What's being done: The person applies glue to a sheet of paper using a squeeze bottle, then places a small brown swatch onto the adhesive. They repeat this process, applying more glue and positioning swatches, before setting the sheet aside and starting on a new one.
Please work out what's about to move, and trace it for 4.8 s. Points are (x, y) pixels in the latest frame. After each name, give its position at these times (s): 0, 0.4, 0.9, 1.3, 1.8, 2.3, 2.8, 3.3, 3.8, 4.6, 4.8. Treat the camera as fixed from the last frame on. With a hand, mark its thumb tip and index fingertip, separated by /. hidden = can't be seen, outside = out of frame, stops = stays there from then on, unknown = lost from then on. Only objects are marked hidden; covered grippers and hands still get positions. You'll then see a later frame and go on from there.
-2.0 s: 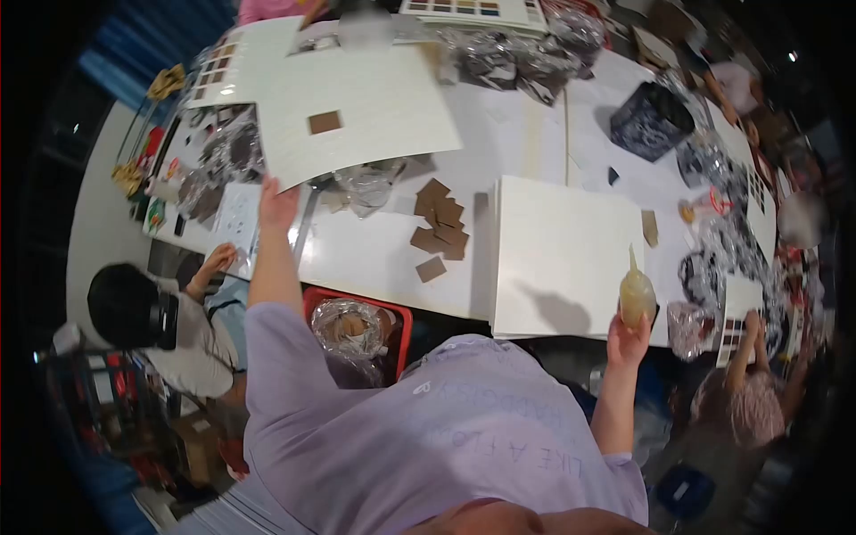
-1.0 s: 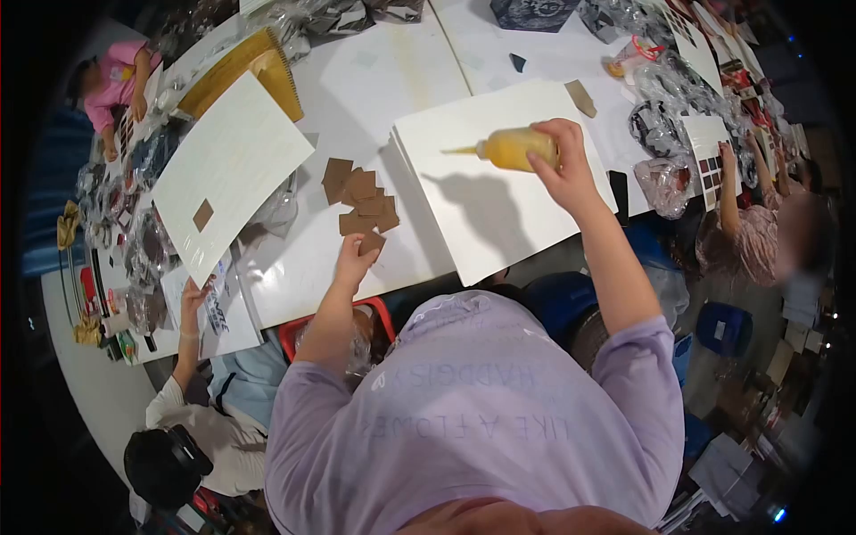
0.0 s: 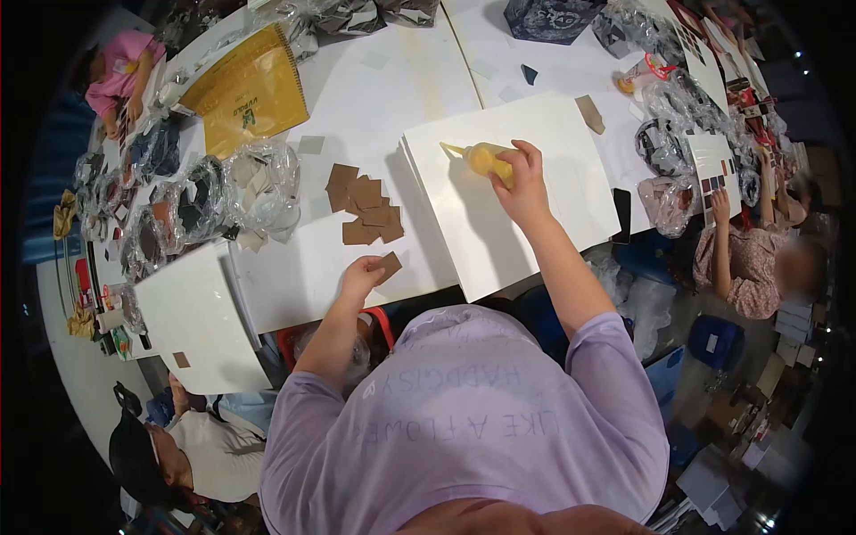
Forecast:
squeeze bottle of yellow glue: (490, 162) (499, 174) (496, 176) (492, 182) (511, 211) (493, 218) (516, 238) (520, 251) (526, 271) (540, 302) (527, 308)
right hand: (494, 174)/(501, 154) (501, 179)/(520, 167) (498, 183)/(517, 173) (493, 196)/(513, 183) (512, 218)/(530, 210) (496, 230)/(518, 220) (517, 250)/(538, 240) (517, 263)/(538, 255) (526, 282)/(547, 276) (536, 313)/(556, 307) (526, 321)/(547, 313)

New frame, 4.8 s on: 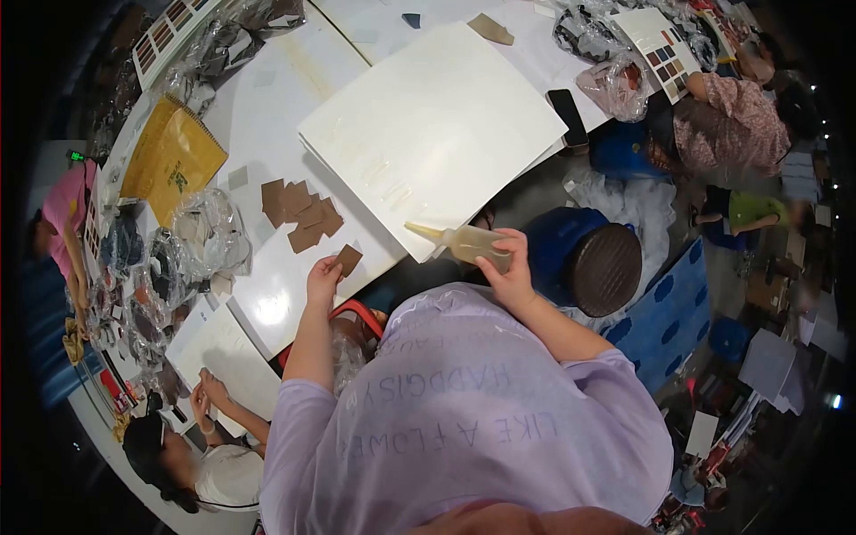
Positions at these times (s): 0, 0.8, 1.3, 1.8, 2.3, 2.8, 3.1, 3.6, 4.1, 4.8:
squeeze bottle of yellow glue: (475, 246) (510, 225) (507, 198) (489, 179) (476, 167) (452, 166) (451, 141) (427, 140) (419, 117) (447, 91)
right hand: (482, 261)/(499, 244) (513, 238)/(530, 222) (508, 211)/(528, 195) (497, 192)/(515, 179) (484, 178)/(501, 163) (463, 172)/(479, 153) (460, 149)/(474, 132) (437, 145)/(451, 128) (427, 124)/(443, 109) (458, 94)/(469, 79)

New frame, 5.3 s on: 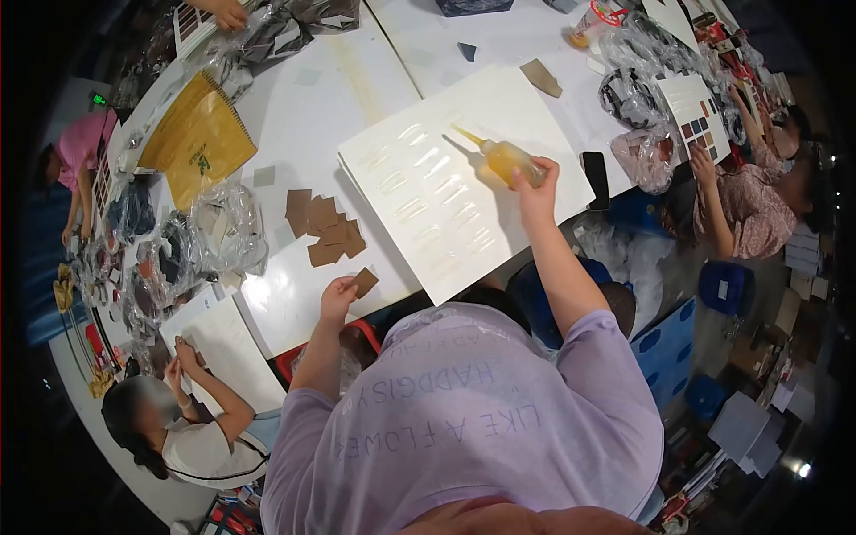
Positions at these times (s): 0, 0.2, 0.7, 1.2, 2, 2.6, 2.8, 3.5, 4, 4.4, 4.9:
squeeze bottle of yellow glue: (511, 163) (522, 170) (520, 185) (526, 206) (539, 228) (572, 250) (557, 259) (597, 239) (589, 233) (584, 211) (573, 206)
right hand: (512, 170)/(527, 161) (525, 177)/(544, 168) (524, 193)/(542, 182) (531, 214)/(549, 202) (546, 239)/(564, 227) (571, 257)/(589, 248) (560, 267)/(578, 258) (596, 248)/(612, 240) (590, 241)/(606, 233) (587, 222)/(604, 213) (578, 216)/(594, 206)

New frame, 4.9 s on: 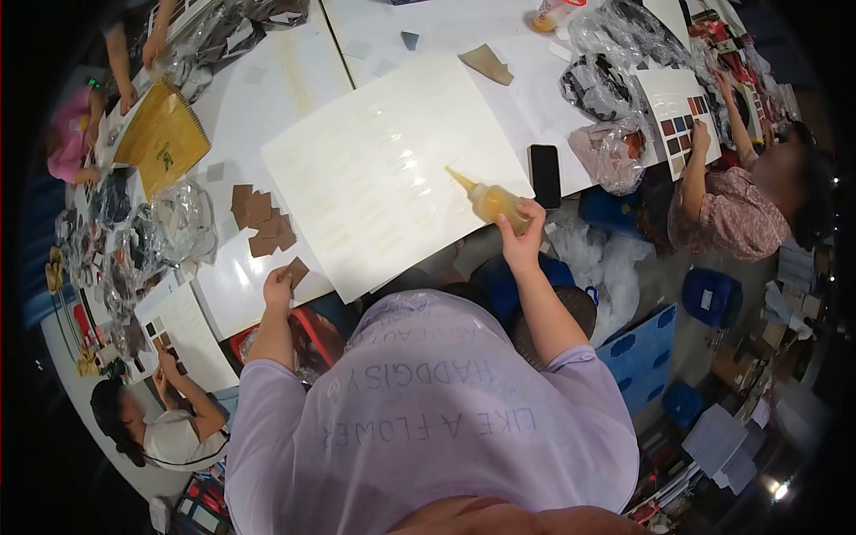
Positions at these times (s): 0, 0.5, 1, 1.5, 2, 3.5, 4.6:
squeeze bottle of yellow glue: (496, 206) (484, 193) (478, 166) (475, 140) (470, 125) (513, 124) (523, 159)
small brown swatch: (296, 272) (296, 272) (297, 271) (297, 272) (297, 273) (291, 296) (369, 275)
left hand: (289, 274)/(288, 269) (290, 275)/(289, 269) (290, 274)/(289, 270) (290, 274)/(288, 270) (291, 277)/(289, 272) (287, 301)/(283, 296) (356, 282)/(357, 272)
right hand: (502, 217)/(521, 207) (492, 201)/(512, 187) (484, 177)/(503, 165) (477, 150)/(498, 139) (473, 136)/(492, 125) (514, 130)/(528, 124) (525, 168)/(543, 157)

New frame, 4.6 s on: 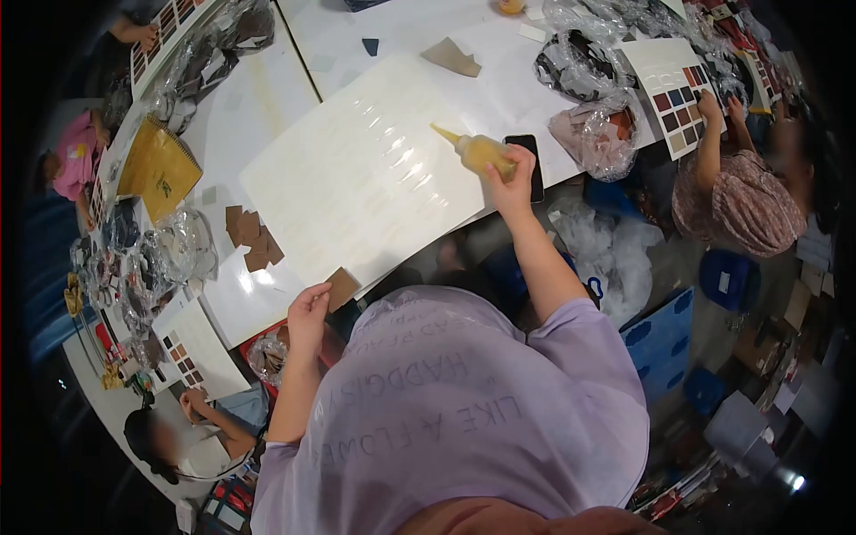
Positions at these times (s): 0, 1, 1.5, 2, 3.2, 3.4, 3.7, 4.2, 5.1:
squeeze bottle of yellow glue: (484, 156) (510, 189) (535, 208) (528, 224) (526, 214) (524, 196) (492, 137) (467, 143) (337, 222)
white sheet of card: (366, 175) (366, 175) (366, 175) (366, 175) (366, 175) (366, 175) (369, 174) (367, 178) (184, 351)
small brown swatch: (340, 288) (359, 256) (375, 246) (361, 249) (351, 221) (350, 222) (347, 223) (350, 222) (167, 325)
left hand: (327, 295)/(328, 285) (347, 268)/(349, 256) (365, 257)/(369, 244) (350, 260)/(352, 248) (341, 238)/(338, 226) (345, 243)/(334, 224) (380, 262)/(346, 226) (315, 283)/(292, 280) (158, 361)/(147, 363)
right hand: (489, 165)/(506, 152) (515, 199)/(534, 189) (536, 219)/(552, 211) (532, 235)/(549, 223) (535, 221)/(551, 213) (534, 205)/(548, 194) (501, 144)/(516, 132) (478, 145)/(493, 129) (343, 241)/(358, 194)

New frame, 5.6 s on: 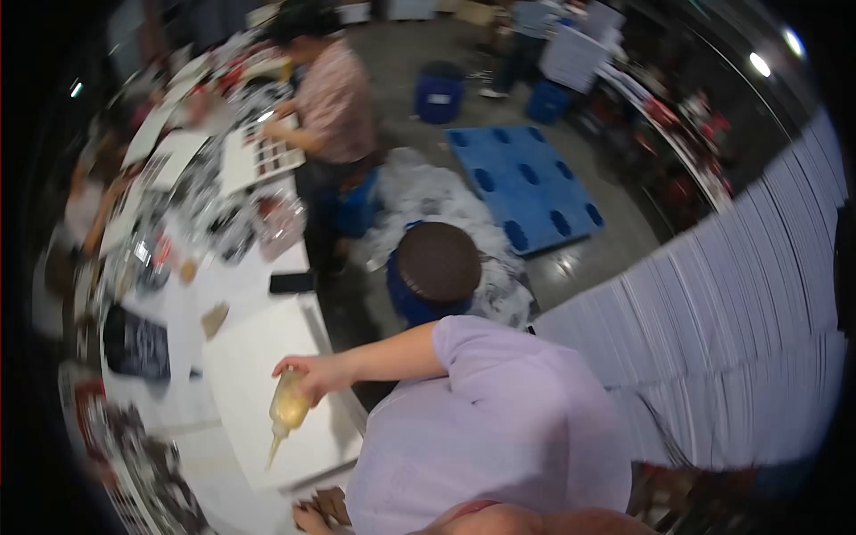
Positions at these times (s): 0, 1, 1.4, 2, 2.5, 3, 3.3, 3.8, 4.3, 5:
squeeze bottle of yellow glue: (289, 400) (263, 418) (250, 452) (260, 439) (265, 439) (269, 451) (280, 461) (288, 451) (303, 448) (319, 438)
left hand: (305, 504)/(296, 503) (354, 490)/(351, 491) (352, 499)/(352, 497) stops
right hand: (302, 397)/(275, 376) (275, 421)/(253, 422) (260, 449)/(241, 453) (262, 438)/(250, 426) (266, 437)/(258, 425) (277, 449)/(265, 441) (285, 454)/(272, 444) (297, 448)/(284, 441) (311, 445)/(299, 434) (330, 432)/(318, 424)

